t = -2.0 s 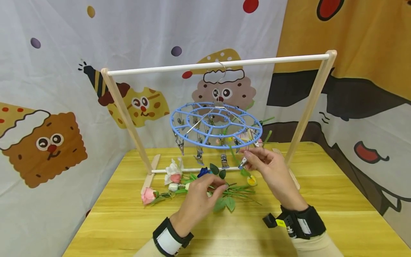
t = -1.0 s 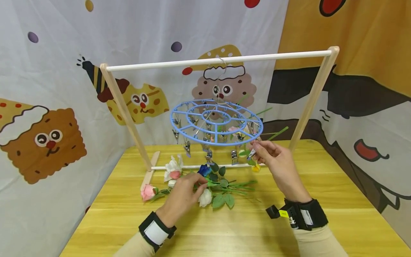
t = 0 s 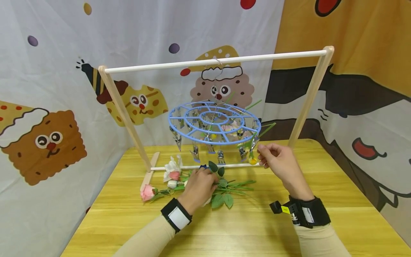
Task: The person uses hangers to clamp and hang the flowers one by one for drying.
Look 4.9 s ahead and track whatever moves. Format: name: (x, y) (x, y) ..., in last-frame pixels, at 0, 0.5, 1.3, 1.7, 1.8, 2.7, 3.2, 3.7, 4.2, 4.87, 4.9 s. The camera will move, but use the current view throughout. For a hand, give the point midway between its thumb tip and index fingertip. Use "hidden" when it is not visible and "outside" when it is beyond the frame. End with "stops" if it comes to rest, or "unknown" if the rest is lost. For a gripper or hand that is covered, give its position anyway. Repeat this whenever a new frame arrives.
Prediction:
white tulip: (220, 183) (220, 183) (211, 181) (201, 180) (199, 179) (201, 174) (210, 171) (219, 170) (224, 168) stops
left hand: (219, 186) (220, 184) (208, 181) (198, 179) (196, 179) (203, 177) (217, 177) (226, 175) (231, 175) stops
right hand: (261, 150) (251, 168) (247, 164) (248, 159) (247, 157) (241, 157) (239, 156) (240, 155) (238, 155) (241, 158) (241, 158)

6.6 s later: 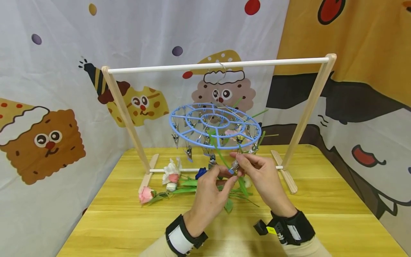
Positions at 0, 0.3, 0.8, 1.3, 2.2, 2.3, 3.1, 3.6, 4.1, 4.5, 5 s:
white tulip: (231, 171) (232, 168) (242, 161) (251, 158) (253, 155) (253, 155) (233, 157) stops
light blue tulip: (191, 189) (191, 189) (191, 189) (191, 189) (191, 189) (191, 189) (191, 189) (191, 189) (178, 190) (169, 193) (198, 188)
left hand: (237, 177) (236, 181) (224, 187) (213, 189) (216, 191) (217, 192) (219, 193) (218, 195) (217, 188) (216, 186) (216, 183)
right hand: (237, 157) (241, 155) (247, 151) (253, 148) (260, 148) (261, 149) (251, 169) (234, 182) (230, 186) (231, 188) (232, 184)

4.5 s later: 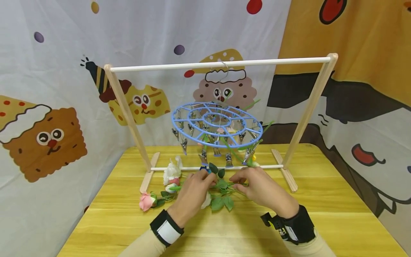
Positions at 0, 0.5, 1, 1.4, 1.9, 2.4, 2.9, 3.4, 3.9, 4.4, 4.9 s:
light blue tulip: (179, 188) (212, 182) (205, 179) (199, 177) (192, 175) (189, 174) (194, 175) (198, 176) (203, 176) (208, 176) (211, 175)
left hand: (218, 184) (217, 181) (208, 182) (202, 181) (197, 179) (199, 180) (205, 181) (208, 181) (213, 181) (219, 180) (224, 179)
right hand: (233, 186) (234, 182) (237, 180) (238, 180) (235, 173) (234, 170) (236, 167) (238, 161) (237, 158) (235, 159) (234, 159)

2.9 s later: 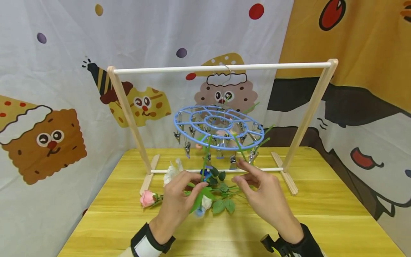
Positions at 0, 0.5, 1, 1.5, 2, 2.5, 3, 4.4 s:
light blue tulip: (203, 177) (207, 178) (212, 177) (217, 177) (221, 176) (223, 175) (223, 176) (228, 175)
left hand: (207, 184) (210, 184) (215, 183) (221, 182) (226, 181) (229, 179) (228, 179) (235, 179)
right hand: (238, 169) (240, 164) (239, 160) (237, 161) (236, 161) (238, 160) (239, 164) (239, 165)

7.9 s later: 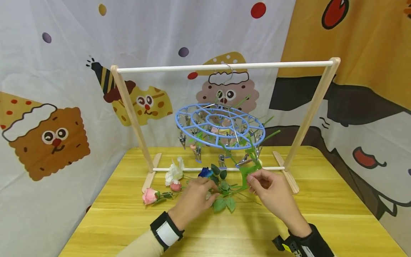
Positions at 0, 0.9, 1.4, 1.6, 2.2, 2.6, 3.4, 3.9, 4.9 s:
white rose with leaves: (223, 199) (224, 199) (223, 197) (222, 197) (216, 196) (213, 194) (213, 193) (209, 189) (208, 185)
left hand: (220, 195) (222, 199) (221, 197) (220, 198) (214, 195) (211, 193) (219, 196) (212, 192) (207, 184)
right hand: (249, 180) (234, 200) (236, 198) (237, 200) (242, 204) (243, 200) (235, 195) (230, 184) (229, 165)

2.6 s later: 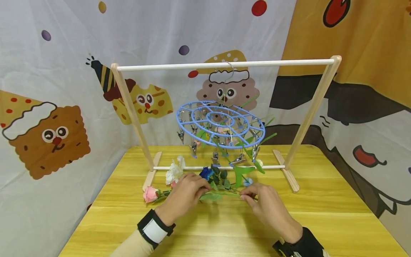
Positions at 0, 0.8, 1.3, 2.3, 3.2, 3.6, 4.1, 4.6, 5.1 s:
white rose with leaves: (214, 193) (213, 192) (210, 188) (208, 183) (217, 183) (222, 181) (224, 177) stops
left hand: (211, 192) (219, 195) (212, 190) (208, 183) (219, 183) (223, 182) (223, 178) (227, 177) (228, 173)
right hand: (243, 199) (235, 193) (231, 183) (230, 163) stops

